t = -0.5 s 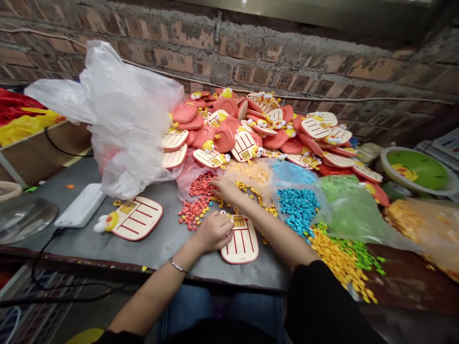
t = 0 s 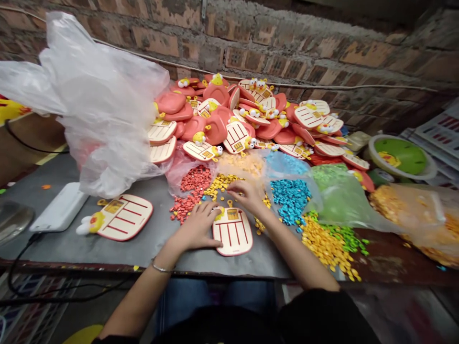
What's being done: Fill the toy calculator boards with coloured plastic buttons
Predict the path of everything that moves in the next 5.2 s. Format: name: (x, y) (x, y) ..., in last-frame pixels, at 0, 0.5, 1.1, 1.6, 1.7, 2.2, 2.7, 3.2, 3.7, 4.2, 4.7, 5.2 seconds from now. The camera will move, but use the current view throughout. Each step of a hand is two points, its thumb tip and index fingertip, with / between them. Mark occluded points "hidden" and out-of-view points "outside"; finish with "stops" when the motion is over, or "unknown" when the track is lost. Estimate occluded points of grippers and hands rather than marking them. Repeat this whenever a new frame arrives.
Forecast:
red plastic button: hidden hidden hidden hidden hidden hidden (238, 215) (228, 235) stops
red plastic button: hidden hidden hidden hidden hidden hidden hidden hidden hidden hidden (246, 218) (228, 229)
left hand: (223, 245)/(224, 213) (226, 255)/(227, 210) (230, 256)/(231, 210) (233, 256)/(231, 219) (233, 255)/(231, 217) (230, 253)/(228, 209) (231, 254)/(227, 206) (233, 253)/(226, 209) (231, 252)/(225, 214) (229, 250)/(227, 206) (230, 252)/(227, 207) (232, 253)/(227, 208)
right hand: (227, 191)/(225, 191) (241, 216)/(240, 219) (225, 235)/(224, 230) (196, 194)/(194, 195) (198, 194)/(196, 195) (247, 208)/(246, 210) (240, 218)/(236, 208) (221, 208)/(217, 207) (198, 198)/(196, 198) (249, 209)/(247, 213) (246, 220)/(243, 222) (229, 228)/(227, 223)

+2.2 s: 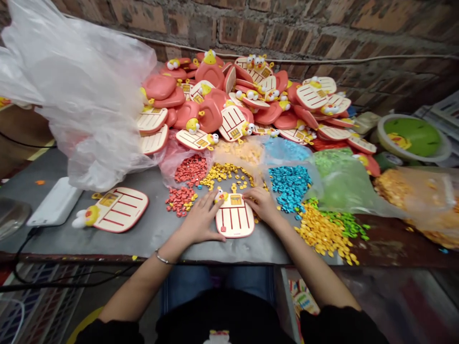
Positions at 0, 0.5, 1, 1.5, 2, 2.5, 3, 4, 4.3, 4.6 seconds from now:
red plastic button: hidden (236, 204) (225, 225) stops
red plastic button: hidden hidden hidden hidden hidden (244, 208) (224, 219) stops
right hand: (244, 197)/(243, 199) (237, 208)/(233, 198) (217, 199)/(212, 197) (193, 189)/(191, 188) (246, 198)/(245, 202) (243, 209)/(240, 212) (226, 218)/(224, 213) (202, 188)/(200, 191) (250, 195)/(247, 194) (247, 200)/(247, 205)

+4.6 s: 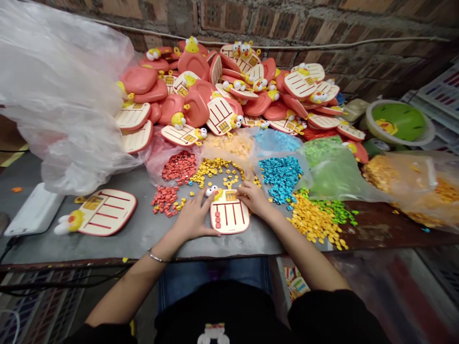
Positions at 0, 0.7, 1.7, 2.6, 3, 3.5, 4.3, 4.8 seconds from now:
red plastic button: (239, 196) (215, 205) stops
yellow plastic button: hidden hidden hidden hidden hidden (245, 203) (225, 223) (225, 223)
yellow plastic button: hidden hidden hidden hidden hidden hidden (237, 200) (224, 219)
right hand: (237, 193)/(238, 199) (218, 208)/(213, 202) (238, 189)/(234, 189) (227, 208)/(225, 210) (229, 178)/(227, 180) (243, 207)/(240, 205) (236, 202)/(237, 205) (225, 213)/(226, 210)

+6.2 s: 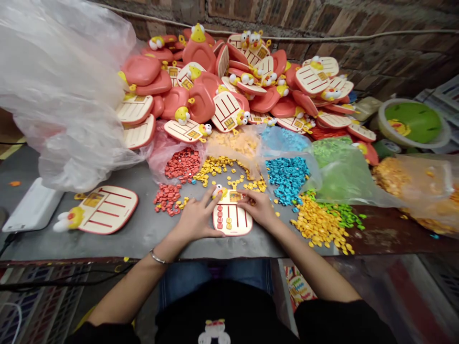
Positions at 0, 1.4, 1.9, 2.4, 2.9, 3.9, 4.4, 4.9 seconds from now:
yellow plastic button: (239, 202) (228, 213) stops
left hand: (224, 234)/(221, 193) (224, 232)/(221, 191) (225, 232)/(220, 192) (224, 234)/(221, 193) (224, 233)/(218, 195) (232, 234)/(234, 196) stops
right hand: (237, 204)/(233, 195) (230, 173)/(228, 176) (243, 199)/(242, 202) (227, 202)/(221, 198) (195, 179)/(192, 179) (245, 201)/(243, 205) (244, 203)/(241, 201) (242, 203)/(240, 200)

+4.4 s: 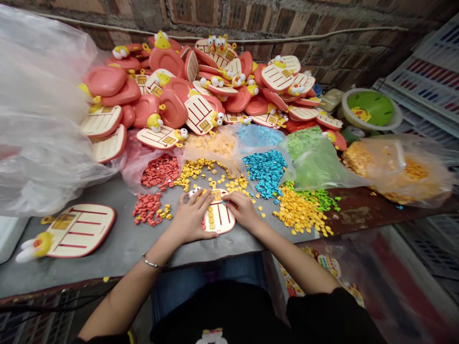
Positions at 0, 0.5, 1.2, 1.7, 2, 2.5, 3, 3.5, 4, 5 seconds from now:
right hand: (225, 202)/(222, 201) (223, 203)/(221, 200) (223, 202)/(223, 205) (222, 201)/(224, 205) (218, 203)/(224, 204) (223, 201)/(223, 200) (220, 200)/(224, 206) (223, 198)/(223, 197) (223, 195)/(221, 197) (230, 185)/(226, 185)

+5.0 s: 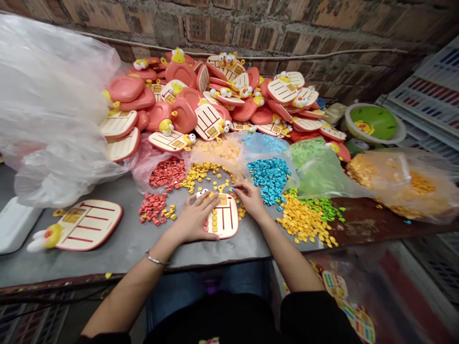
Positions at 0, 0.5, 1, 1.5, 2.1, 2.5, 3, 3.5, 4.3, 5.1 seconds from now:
blue plastic button: hidden hidden (263, 203) (230, 198) (225, 204) (222, 208) (224, 217) (227, 226) stops
blue plastic button: hidden hidden hidden hidden hidden hidden hidden (231, 209) (225, 224) (225, 224)
left hand: (220, 239)/(221, 200) (219, 238)/(221, 200) (220, 238)/(221, 200) (220, 238)/(221, 200) (219, 238)/(221, 200) (219, 239)/(221, 203) (219, 238)/(225, 208) (220, 239)/(223, 202) (219, 240)/(221, 208) (216, 240)/(218, 203)
right hand: (235, 189)/(231, 188) (285, 194)/(282, 191) (261, 201)/(259, 200) (230, 198)/(232, 201) (223, 209)/(222, 203) (241, 201)/(237, 199) (248, 198)/(244, 198) (230, 209)/(227, 206) (262, 201)/(257, 201) (224, 212)/(219, 209)

